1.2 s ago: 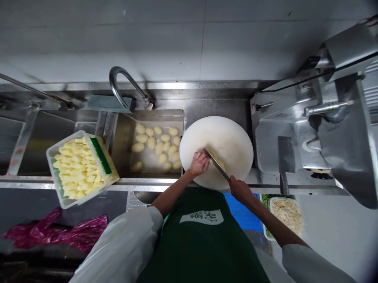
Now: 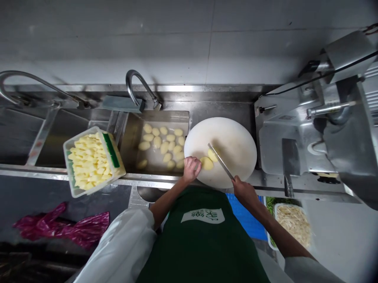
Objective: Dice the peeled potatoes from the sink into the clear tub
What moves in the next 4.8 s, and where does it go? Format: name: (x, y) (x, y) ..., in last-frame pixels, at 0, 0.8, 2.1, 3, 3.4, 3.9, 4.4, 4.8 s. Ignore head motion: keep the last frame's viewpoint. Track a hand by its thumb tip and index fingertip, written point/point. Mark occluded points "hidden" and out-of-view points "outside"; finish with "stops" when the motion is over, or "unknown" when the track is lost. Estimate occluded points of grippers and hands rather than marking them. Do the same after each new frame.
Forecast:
steel cleaver with dark handle: (221, 163) (218, 170) (219, 171) (228, 161) (222, 159) (218, 152) (211, 153) (234, 153)
peeled potato: (209, 160) (208, 159) (213, 161) (226, 162) (221, 162) (213, 160) (214, 159) (217, 161)
left hand: (201, 164)/(201, 162) (204, 166)/(204, 165) (211, 159)/(213, 161) (219, 163)/(215, 150) (210, 158)/(206, 148) (207, 159)/(204, 148) (210, 162)/(209, 151) (209, 158)/(207, 148)
right hand: (233, 181)/(234, 184) (231, 187)/(233, 189) (233, 184)/(232, 183) (231, 181)/(231, 183) (226, 181)/(225, 182) (220, 173)/(220, 173) (213, 171)/(213, 172) (235, 168)/(236, 174)

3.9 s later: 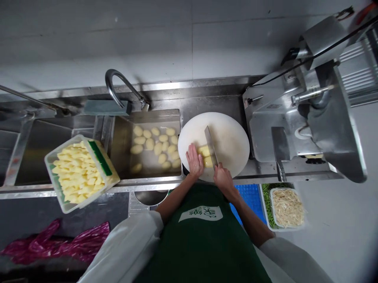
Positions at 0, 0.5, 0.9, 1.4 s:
steel cleaver with dark handle: (211, 147) (205, 149) (227, 146) (223, 168)
left hand: (202, 155)/(197, 145) (205, 158)/(202, 148) (203, 155)/(201, 145) (220, 161)/(215, 147)
right hand: (216, 167)/(216, 168) (209, 166)/(209, 167) (230, 161)/(231, 166) (220, 178)/(223, 186)

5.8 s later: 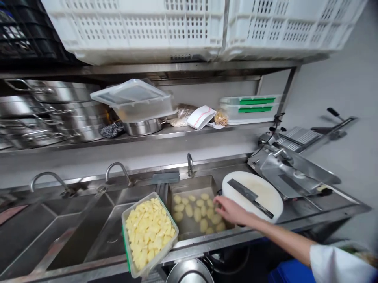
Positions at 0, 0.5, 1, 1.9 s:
plain translucent plastic lid: (121, 94) (121, 94) (142, 89) (137, 78)
empty clear plastic tub: (144, 108) (144, 108) (148, 107) (155, 105)
small clear container with green clips: (142, 89) (142, 89) (159, 85) (159, 79)
right hand: (218, 211)/(215, 207) (182, 113)/(186, 111) unknown

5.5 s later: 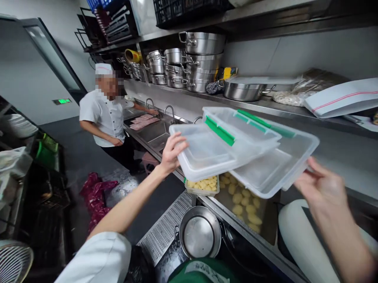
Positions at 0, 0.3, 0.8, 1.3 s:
plain translucent plastic lid: (201, 151) (199, 175) (202, 177) (199, 174)
empty clear plastic tub: (273, 161) (251, 184) (255, 192) (246, 186)
small clear container with green clips: (241, 130) (228, 157) (243, 166) (236, 160)
left hand: (189, 153)/(188, 146) (188, 179)/(189, 176) (191, 182)/(193, 182) (191, 180)/(192, 179)
right hand: (306, 163)/(312, 157) (276, 184)/(277, 183) (282, 193)/(284, 193) (271, 187)/(273, 187)

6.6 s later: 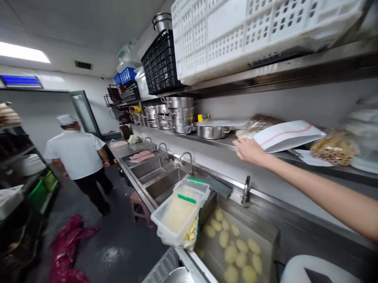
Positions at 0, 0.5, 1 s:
right hand: (235, 151)/(233, 146) (198, 167)/(198, 163) (201, 190)/(202, 195)

